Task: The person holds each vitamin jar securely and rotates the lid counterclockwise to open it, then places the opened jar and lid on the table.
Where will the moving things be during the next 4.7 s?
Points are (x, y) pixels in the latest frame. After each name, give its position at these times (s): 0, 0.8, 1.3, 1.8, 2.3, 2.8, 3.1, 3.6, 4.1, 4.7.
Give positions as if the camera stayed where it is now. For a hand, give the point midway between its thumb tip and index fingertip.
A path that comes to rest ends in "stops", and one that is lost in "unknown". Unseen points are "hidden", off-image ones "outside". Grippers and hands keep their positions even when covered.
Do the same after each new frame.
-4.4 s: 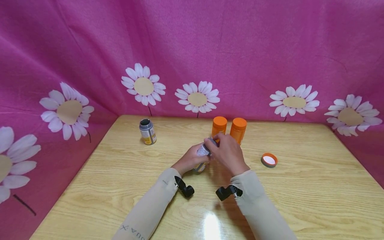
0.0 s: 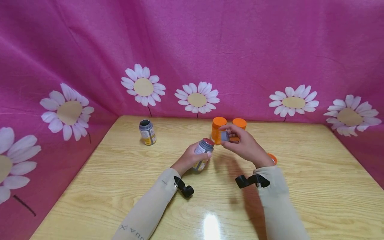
gray vitamin jar with pink patterned seal: (203, 155) (202, 154) (202, 154) (202, 154) (200, 151) (187, 139) (176, 134) (166, 132) stops
gray lid with orange rim: (225, 137) (244, 149) (251, 156) (254, 158) stops
left hand: (213, 148) (213, 148) (213, 148) (213, 148) (210, 144) (193, 133) (181, 128) (171, 127) stops
right hand: (222, 136) (241, 147) (248, 154) (252, 157) stops

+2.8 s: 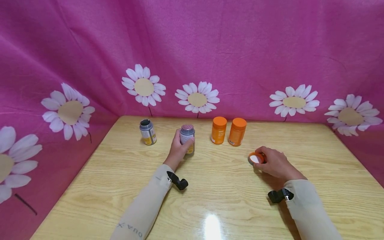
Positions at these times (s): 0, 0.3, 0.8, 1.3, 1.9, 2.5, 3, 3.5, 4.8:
gray vitamin jar with pink patterned seal: (187, 139) (176, 134) (167, 132) stops
left hand: (193, 132) (181, 128) (172, 127) (171, 127) (171, 124) (172, 113) (194, 116) (215, 124) (220, 132)
right hand: (254, 157) (254, 157) (254, 157) (254, 157) (253, 157) (253, 152) (246, 135) (227, 124) (217, 125)

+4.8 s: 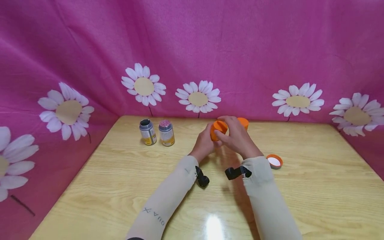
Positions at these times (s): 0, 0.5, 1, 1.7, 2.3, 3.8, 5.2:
bright orange vitamin jar: (217, 134) (211, 141) (219, 148) (218, 152) (214, 156) stops
orange lid: (220, 126) (215, 134) (223, 142) (223, 143) (223, 145) (227, 145) (228, 145)
left hand: (221, 132) (219, 139) (225, 145) (224, 151) (229, 154) (228, 156) (224, 142)
right hand: (218, 125) (217, 131) (224, 136) (224, 139) (227, 139) (222, 143) (223, 138)

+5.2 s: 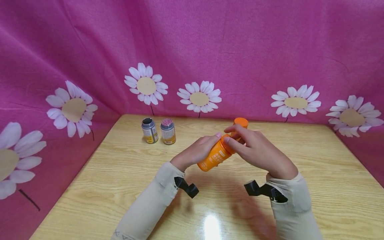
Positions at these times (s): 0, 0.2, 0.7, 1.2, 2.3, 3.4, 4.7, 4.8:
right hand: (225, 137) (225, 139) (226, 136) (227, 141) (224, 143) (228, 146) (225, 149) (225, 150)

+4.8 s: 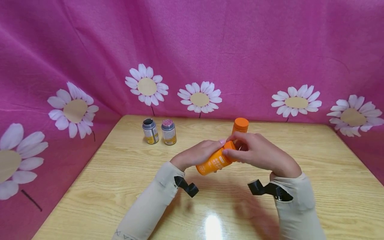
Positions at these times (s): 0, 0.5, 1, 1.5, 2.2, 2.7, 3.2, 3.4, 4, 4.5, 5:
bright orange vitamin jar: (214, 161) (213, 161) (213, 158) (210, 147) (200, 138) (192, 137) stops
orange lid: (230, 150) (231, 150) (236, 144) (241, 145) (240, 149) (237, 153) (236, 155) (237, 155) stops
left hand: (227, 148) (227, 148) (224, 145) (219, 133) (206, 132) (197, 131) (195, 133) (193, 133) (192, 133) (192, 133) (192, 130)
right hand: (226, 150) (226, 151) (231, 145) (235, 145) (236, 148) (234, 150) (233, 153) stops

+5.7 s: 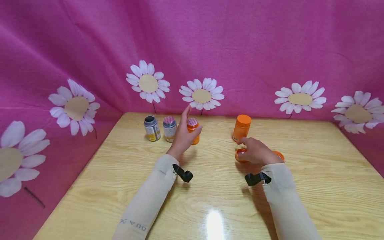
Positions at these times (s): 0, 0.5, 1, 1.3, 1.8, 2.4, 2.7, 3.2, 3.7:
darker orange vitamin jar with lid: (241, 129) (241, 129) (241, 129) (241, 129) (241, 127) (228, 128) (221, 138) (224, 147) (229, 153)
left hand: (198, 115) (218, 117) (230, 123) (237, 125) (242, 129) (233, 129) (227, 140) (226, 147) (231, 152)
right hand: (237, 149) (241, 145) (248, 135) (248, 127) (243, 121) (232, 123) (225, 132) (230, 137) (234, 141)

